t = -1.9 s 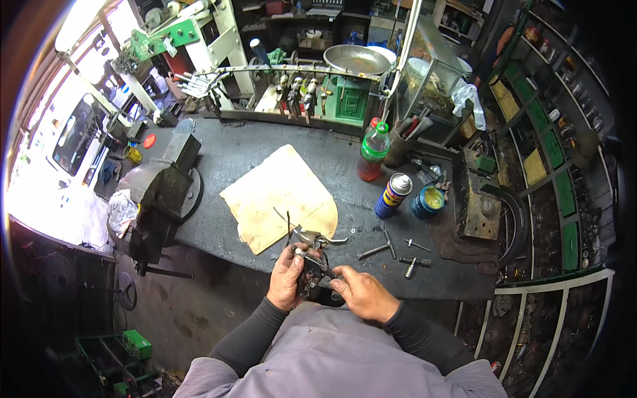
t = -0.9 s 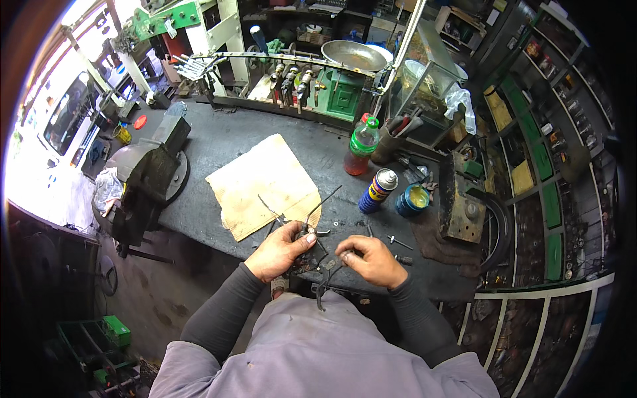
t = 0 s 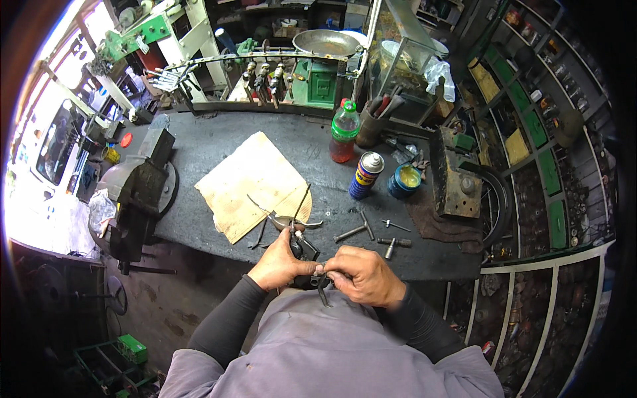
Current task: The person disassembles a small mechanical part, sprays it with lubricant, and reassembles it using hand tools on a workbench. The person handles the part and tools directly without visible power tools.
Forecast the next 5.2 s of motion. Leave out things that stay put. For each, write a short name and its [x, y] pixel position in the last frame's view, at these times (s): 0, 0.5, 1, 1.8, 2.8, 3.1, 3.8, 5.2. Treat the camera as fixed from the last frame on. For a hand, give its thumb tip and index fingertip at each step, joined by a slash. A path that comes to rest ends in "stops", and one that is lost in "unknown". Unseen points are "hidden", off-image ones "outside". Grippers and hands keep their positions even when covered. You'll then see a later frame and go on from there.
black brake lever assembly with cable: [304, 257] [264, 242] [251, 242] [236, 313] [320, 252] [333, 253] [320, 244] [323, 251]
small thin metal pin: hidden [378, 259] [399, 315] [322, 249] hidden hidden hidden hidden
left hand: [320, 270]/[298, 231] [273, 241]/[258, 221] [256, 237]/[252, 225] [246, 318]/[236, 304] [322, 279]/[315, 237] [343, 282]/[322, 234] [326, 267]/[316, 227] [320, 277]/[307, 234]
right hand: [332, 271]/[328, 266] [381, 264]/[376, 265] [396, 317]/[389, 320] [355, 233]/[339, 229] [334, 260]/[327, 251] [345, 259]/[336, 251] [336, 251]/[328, 247] [350, 252]/[345, 255]

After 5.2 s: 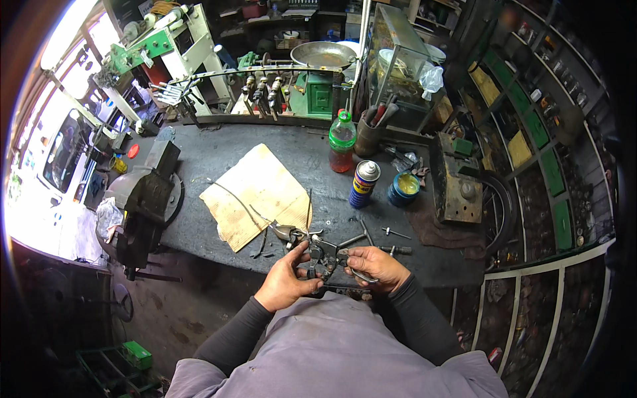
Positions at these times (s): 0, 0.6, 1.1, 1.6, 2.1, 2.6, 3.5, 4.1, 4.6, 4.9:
black brake lever assembly with cable: [321, 259] [313, 250] [307, 258] [302, 251] [308, 244] [309, 250] [333, 267] [335, 273] [341, 240] [331, 240]
left hand: [318, 284]/[306, 242] [323, 263]/[308, 226] [321, 278]/[298, 236] [317, 269]/[294, 231] [303, 241]/[311, 209] [309, 240]/[317, 226] [320, 280]/[323, 247] [324, 285]/[328, 253] [337, 268]/[332, 232] [326, 261]/[314, 231]
right hand: [347, 259]/[343, 262] [331, 273]/[334, 250] [328, 275]/[329, 253] [324, 269]/[327, 246] [329, 262]/[325, 240] [325, 274]/[320, 262] [349, 248]/[345, 251] [339, 245]/[336, 258] [350, 233]/[348, 221] [332, 246]/[337, 230]

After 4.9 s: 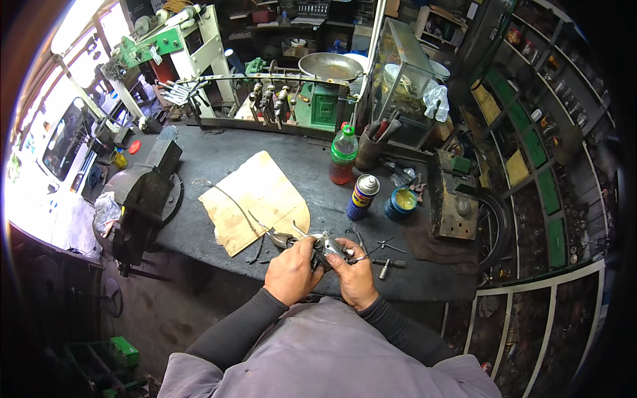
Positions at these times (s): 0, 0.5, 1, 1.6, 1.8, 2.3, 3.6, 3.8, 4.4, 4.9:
black brake lever assembly with cable: [327, 251] [325, 255] [329, 259] [332, 257] [329, 257] [324, 272] [313, 266] stops
left hand: [321, 271]/[312, 241] [323, 277]/[303, 265] [308, 257]/[308, 249] [328, 284]/[320, 247] [327, 283]/[312, 243] [325, 301]/[323, 248] [316, 266]/[307, 246] [320, 270]/[308, 242] [309, 251]/[311, 246] [305, 244]/[317, 241]
right hand: [328, 257]/[333, 240] [329, 256]/[329, 244] [337, 259]/[330, 249] [349, 249]/[336, 247] [352, 242]/[336, 242] [337, 249]/[321, 262] [329, 271]/[327, 271] [329, 274]/[331, 289] [331, 268]/[319, 287] [334, 273]/[318, 267]

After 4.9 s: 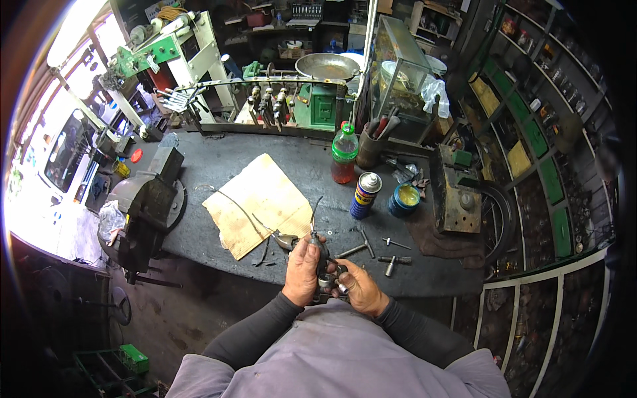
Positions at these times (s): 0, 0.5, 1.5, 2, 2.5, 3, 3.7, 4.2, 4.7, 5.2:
black brake lever assembly with cable: [321, 265] [325, 259] [319, 262] [315, 262] [312, 263] [310, 267] [303, 268] [302, 263] stops
left hand: [310, 243]/[322, 239] [338, 252]/[327, 243] [306, 237]/[333, 248] [298, 235]/[321, 243] [291, 243]/[321, 234] [305, 280]/[312, 247] [285, 278]/[295, 248] [285, 274]/[302, 238] [282, 263]/[297, 240] [280, 263]/[295, 242]
right hand: [340, 271]/[324, 265] [350, 247]/[327, 248] [324, 294]/[324, 269] [320, 282]/[325, 259] [320, 292]/[326, 275] [327, 285]/[335, 279] [320, 300]/[318, 280] [319, 295]/[325, 280] [314, 295]/[322, 282] [315, 298]/[319, 283]

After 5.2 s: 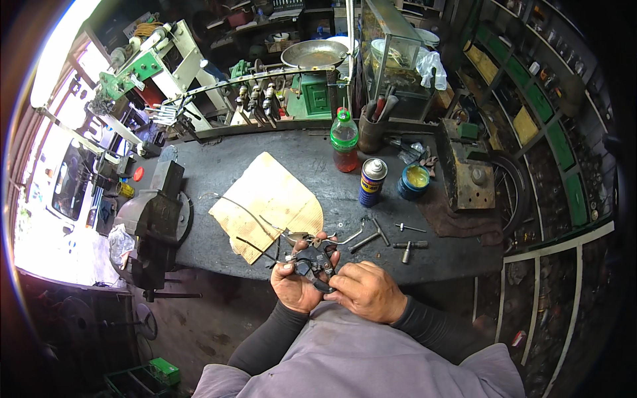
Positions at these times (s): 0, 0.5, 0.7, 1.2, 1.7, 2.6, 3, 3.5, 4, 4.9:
black brake lever assembly with cable: [314, 262] [315, 261] [320, 262] [330, 264] [329, 262] [338, 256] [341, 256] [336, 258] [344, 275] [338, 286]
left hand: [290, 267]/[303, 244] [291, 269]/[305, 243] [295, 261]/[322, 238] [307, 257]/[335, 248] [304, 258]/[332, 249] [346, 264]/[335, 240] [337, 259]/[342, 237] [344, 271]/[337, 236] [346, 289]/[351, 255] [330, 296]/[343, 268]
right hand: [330, 299]/[332, 284] [331, 300]/[335, 286] [333, 287]/[342, 277] [343, 258]/[347, 257] [350, 262]/[352, 260] [360, 269]/[353, 265] [357, 270]/[349, 258] [356, 269]/[348, 259] [362, 262]/[357, 258] [365, 284]/[364, 274]

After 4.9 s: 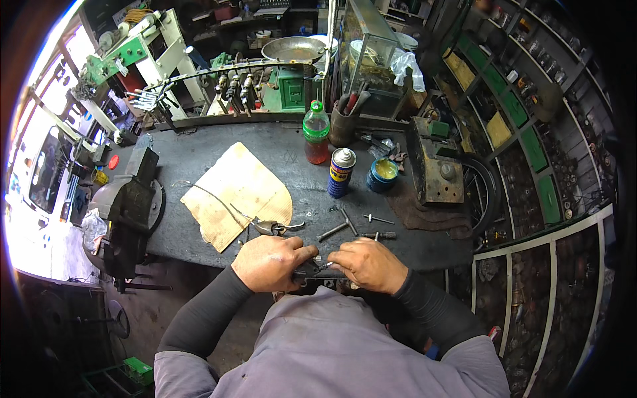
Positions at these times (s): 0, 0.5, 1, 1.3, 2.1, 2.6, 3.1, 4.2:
left hand: [299, 281]/[311, 252] [295, 276]/[314, 253] [294, 273]/[316, 249] [293, 270]/[315, 241] [295, 270]/[315, 245] [291, 272]/[308, 251] [298, 274]/[313, 257] [297, 283]/[315, 266]

